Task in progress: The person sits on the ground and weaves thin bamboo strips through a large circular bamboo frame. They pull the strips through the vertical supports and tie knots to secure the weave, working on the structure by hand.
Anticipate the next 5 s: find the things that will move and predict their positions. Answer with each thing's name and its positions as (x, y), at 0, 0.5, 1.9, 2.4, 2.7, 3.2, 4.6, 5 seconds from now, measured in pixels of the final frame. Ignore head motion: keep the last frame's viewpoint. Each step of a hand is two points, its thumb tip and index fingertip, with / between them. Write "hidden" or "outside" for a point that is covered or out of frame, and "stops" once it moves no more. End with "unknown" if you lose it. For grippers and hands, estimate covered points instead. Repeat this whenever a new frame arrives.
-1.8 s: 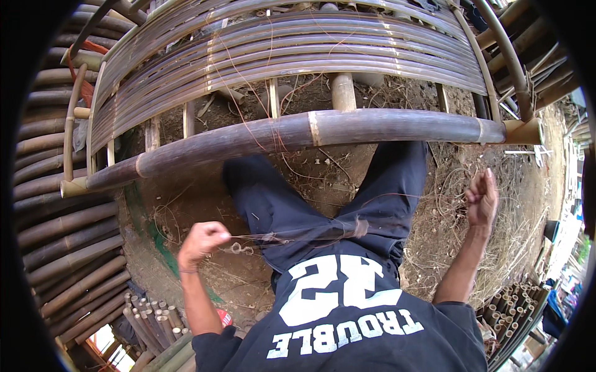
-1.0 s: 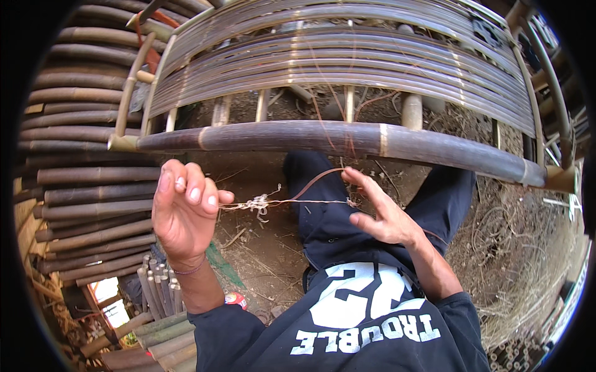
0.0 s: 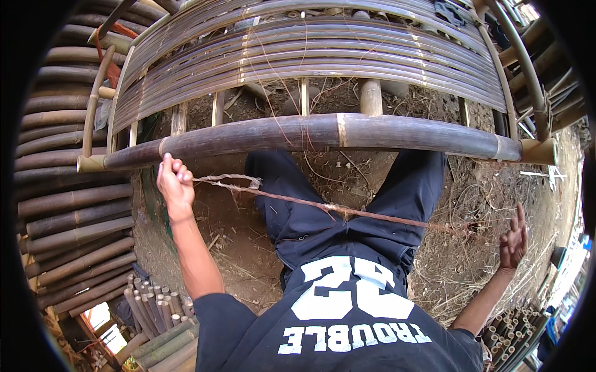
thin reddish binding strip with frayed fibers: (335, 209) (349, 247) (451, 190) (383, 161) (376, 216) (388, 247) (390, 210) (365, 222)
left hand: (164, 155)/(169, 164) (121, 182)/(113, 182) (192, 121)/(194, 130) (133, 128)/(134, 127) (115, 148)/(112, 160) (149, 189)/(146, 196) (361, 201)/(371, 205) (318, 202)/(325, 205)
right hand: (526, 225)/(521, 205) (543, 246)/(541, 240) (555, 243)/(551, 246) (551, 213)/(547, 220) (552, 223)/(546, 242) (569, 217)/(567, 223) (378, 255)/(392, 258) (355, 280)/(369, 265)

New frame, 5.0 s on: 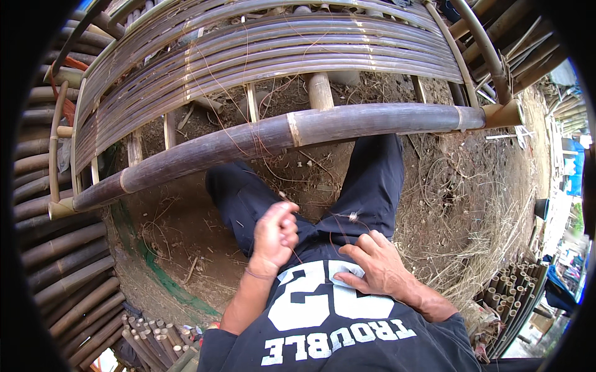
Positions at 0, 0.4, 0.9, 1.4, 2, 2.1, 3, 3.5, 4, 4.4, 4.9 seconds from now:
thin reddish binding strip with frayed fibers: (335, 217) (324, 235) (331, 223) (347, 237) (341, 211) (331, 222) (354, 200) (356, 207) (395, 189) (435, 156) (397, 92)
left hand: (285, 205)/(293, 208) (282, 192)/(288, 195) (300, 215)/(308, 222) (337, 259)/(336, 259) (283, 234)/(291, 229) (314, 205)/(326, 204) (348, 202)/(351, 194) (357, 204)/(357, 207) (390, 193)/(389, 191) (435, 156)/(428, 147) (394, 92)/(389, 97)
right hand: (338, 277)/(349, 259) (354, 300)/(374, 292) (412, 241)/(420, 237) (357, 216)/(344, 223) (350, 220)/(340, 236) (339, 233)/(334, 248) (349, 209)/(346, 220) (357, 218)/(358, 200) (401, 194)/(412, 176) (436, 153)/(443, 151) (431, 89)/(428, 90)

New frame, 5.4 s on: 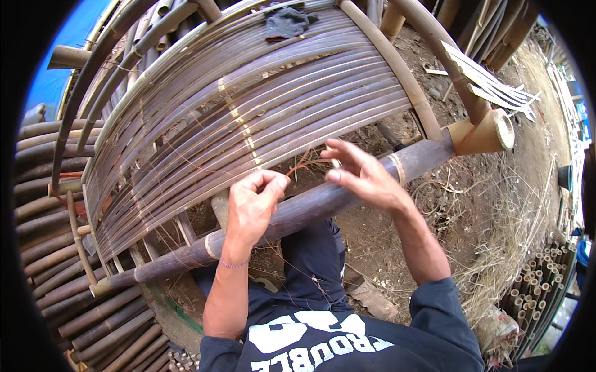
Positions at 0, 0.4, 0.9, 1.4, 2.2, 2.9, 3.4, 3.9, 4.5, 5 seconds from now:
thin reddish binding strip with frayed fibers: (293, 173) (291, 198) (309, 238) (313, 243) (323, 240) (324, 243) (295, 237) (303, 213) (333, 185) (339, 180)
left hand: (284, 179)/(285, 183) (279, 204)/(284, 203) (297, 239)/(299, 239) (302, 245)/(303, 243) (318, 244)/(320, 239) (322, 247)/(327, 246) (300, 183)/(306, 187) (331, 168)/(329, 171) (323, 196)/(323, 196) (341, 196)/(340, 193)
right hand: (332, 174)/(329, 144) (314, 239)/(312, 198) (329, 242)/(318, 214) (329, 257)/(310, 215) (330, 242)/(326, 233) (329, 235)/(317, 231) (308, 268)/(305, 243) (352, 163)/(343, 148) (360, 188)/(357, 182) (346, 156)/(346, 161)

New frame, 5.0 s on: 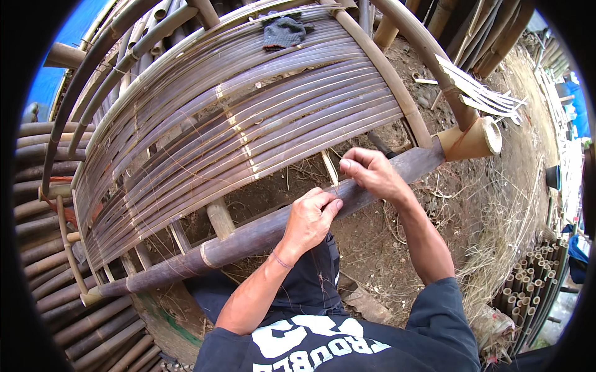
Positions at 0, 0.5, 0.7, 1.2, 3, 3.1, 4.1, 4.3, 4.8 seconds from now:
thin reddish binding strip with frayed fibers: (335, 188) (328, 193) (330, 194) (334, 188) (329, 193) (331, 191) (337, 185) (332, 202) (331, 193)
left hand: (338, 203)/(336, 201) (328, 198)/(325, 198) (328, 196)/(325, 196) (332, 187)/(331, 183) (318, 206)/(316, 201) (317, 203)/(318, 199) (331, 182)/(330, 180) (332, 182)/(334, 185) (333, 178)/(336, 185)
right hand: (343, 165)/(342, 170) (334, 185)/(333, 181) (333, 184)/(333, 179) (340, 190)/(340, 185) (354, 166)/(360, 164) (358, 167)/(363, 165) (344, 186)/(345, 179) (347, 188)/(347, 176) (340, 187)/(343, 181)

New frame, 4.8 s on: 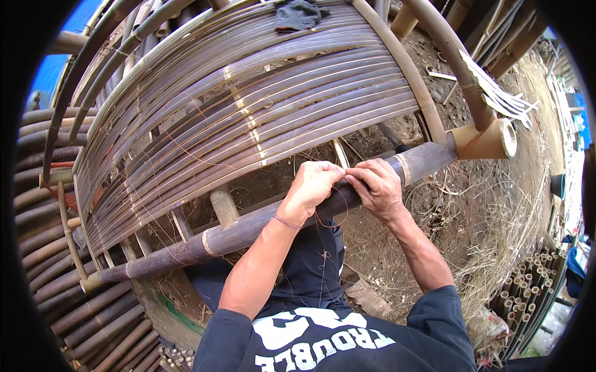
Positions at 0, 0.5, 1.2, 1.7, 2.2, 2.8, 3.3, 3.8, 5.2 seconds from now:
thin reddish binding strip with frayed fibers: (339, 184) (334, 198) (376, 287) hidden hidden hidden hidden hidden hidden
thin reddish binding strip: hidden (193, 244) (193, 244) (192, 224) (149, 311) (195, 295) (213, 333) (263, 303) (228, 292)
left hand: (342, 169)/(344, 175) (321, 228)/(318, 228) (291, 321)/(290, 318) (169, 226)/(168, 226) (123, 326)/(129, 325) (118, 305)/(122, 307) (104, 296)/(106, 293) (85, 267)/(85, 261) (199, 319)/(192, 305)
right hand: (349, 178)/(353, 172) (354, 158)/(360, 153) (493, 206)/(492, 209) (351, 250)/(351, 224) (145, 329)/(105, 302) (194, 327)/(203, 322) (431, 327)/(437, 325) (478, 331)/(489, 317) (212, 303)/(216, 308)

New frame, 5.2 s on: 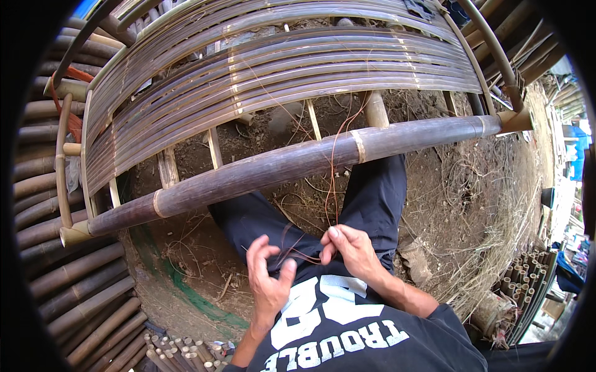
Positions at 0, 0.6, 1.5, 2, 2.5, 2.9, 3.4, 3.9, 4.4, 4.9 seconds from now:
thin reddish binding strip: (328, 228) (314, 237) (331, 222) (339, 219) (266, 223) (268, 243) (310, 218) (324, 227) (327, 230) (277, 132)
thin reddish binding strip: (287, 110) (287, 110) (287, 110) (287, 110) (287, 110) (332, 89) hidden hidden hidden hidden
left hand: (298, 263)/(283, 245) (309, 184)/(320, 187) (317, 223)/(324, 211) (328, 222)/(333, 217) (249, 225)/(256, 220) (248, 236)/(256, 233) (303, 215)/(312, 215) (325, 232)/(327, 229) (321, 230)/(324, 230) (262, 146)/(260, 150)
right hand: (331, 231)/(324, 244) (334, 282)/(339, 276) (331, 224)/(326, 245) (321, 232)/(319, 254) (337, 148)/(378, 124) (374, 100)/(372, 106) (356, 187)/(343, 135) (330, 224)/(323, 220) (332, 240)/(322, 216) (341, 124)/(340, 114)

